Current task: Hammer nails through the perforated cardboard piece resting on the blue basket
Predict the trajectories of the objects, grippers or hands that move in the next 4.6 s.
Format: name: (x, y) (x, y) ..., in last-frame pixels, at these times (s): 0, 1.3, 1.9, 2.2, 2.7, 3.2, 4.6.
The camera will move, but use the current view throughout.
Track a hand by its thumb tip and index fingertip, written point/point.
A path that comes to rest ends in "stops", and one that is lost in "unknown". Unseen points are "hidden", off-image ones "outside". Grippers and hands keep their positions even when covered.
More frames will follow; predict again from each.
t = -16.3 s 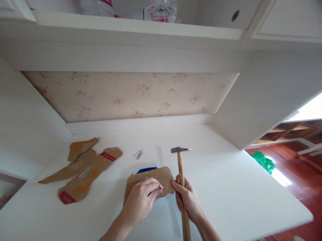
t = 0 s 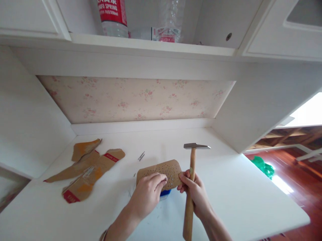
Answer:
wooden-handled hammer: (191, 182) (193, 186) (194, 187) (193, 187) (193, 187) (190, 188) (190, 188)
right hand: (180, 173)/(187, 178) (183, 176)/(189, 181) (183, 175)/(189, 181) (183, 175)/(189, 181) (183, 175)/(189, 180) (180, 178)/(186, 184) (181, 177)/(185, 185)

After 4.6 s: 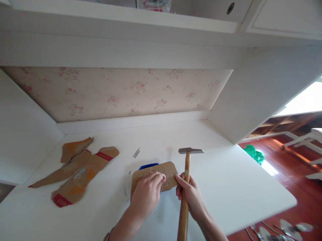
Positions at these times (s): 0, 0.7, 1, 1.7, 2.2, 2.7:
wooden-handled hammer: (186, 184) (194, 183) (194, 185) (194, 183) (182, 182) (183, 182)
perforated cardboard piece: (154, 177) (156, 178) (155, 178) (154, 175) (146, 177) (148, 178)
left hand: (163, 179)/(166, 182) (163, 180)/(166, 185) (164, 179)/(167, 184) (160, 180)/(163, 183) (153, 177)/(156, 181) (161, 178)/(164, 183)
right hand: (177, 173)/(181, 181) (186, 179)/(189, 192) (184, 180)/(188, 191) (181, 173)/(186, 178) (170, 175)/(176, 181) (172, 174)/(177, 179)

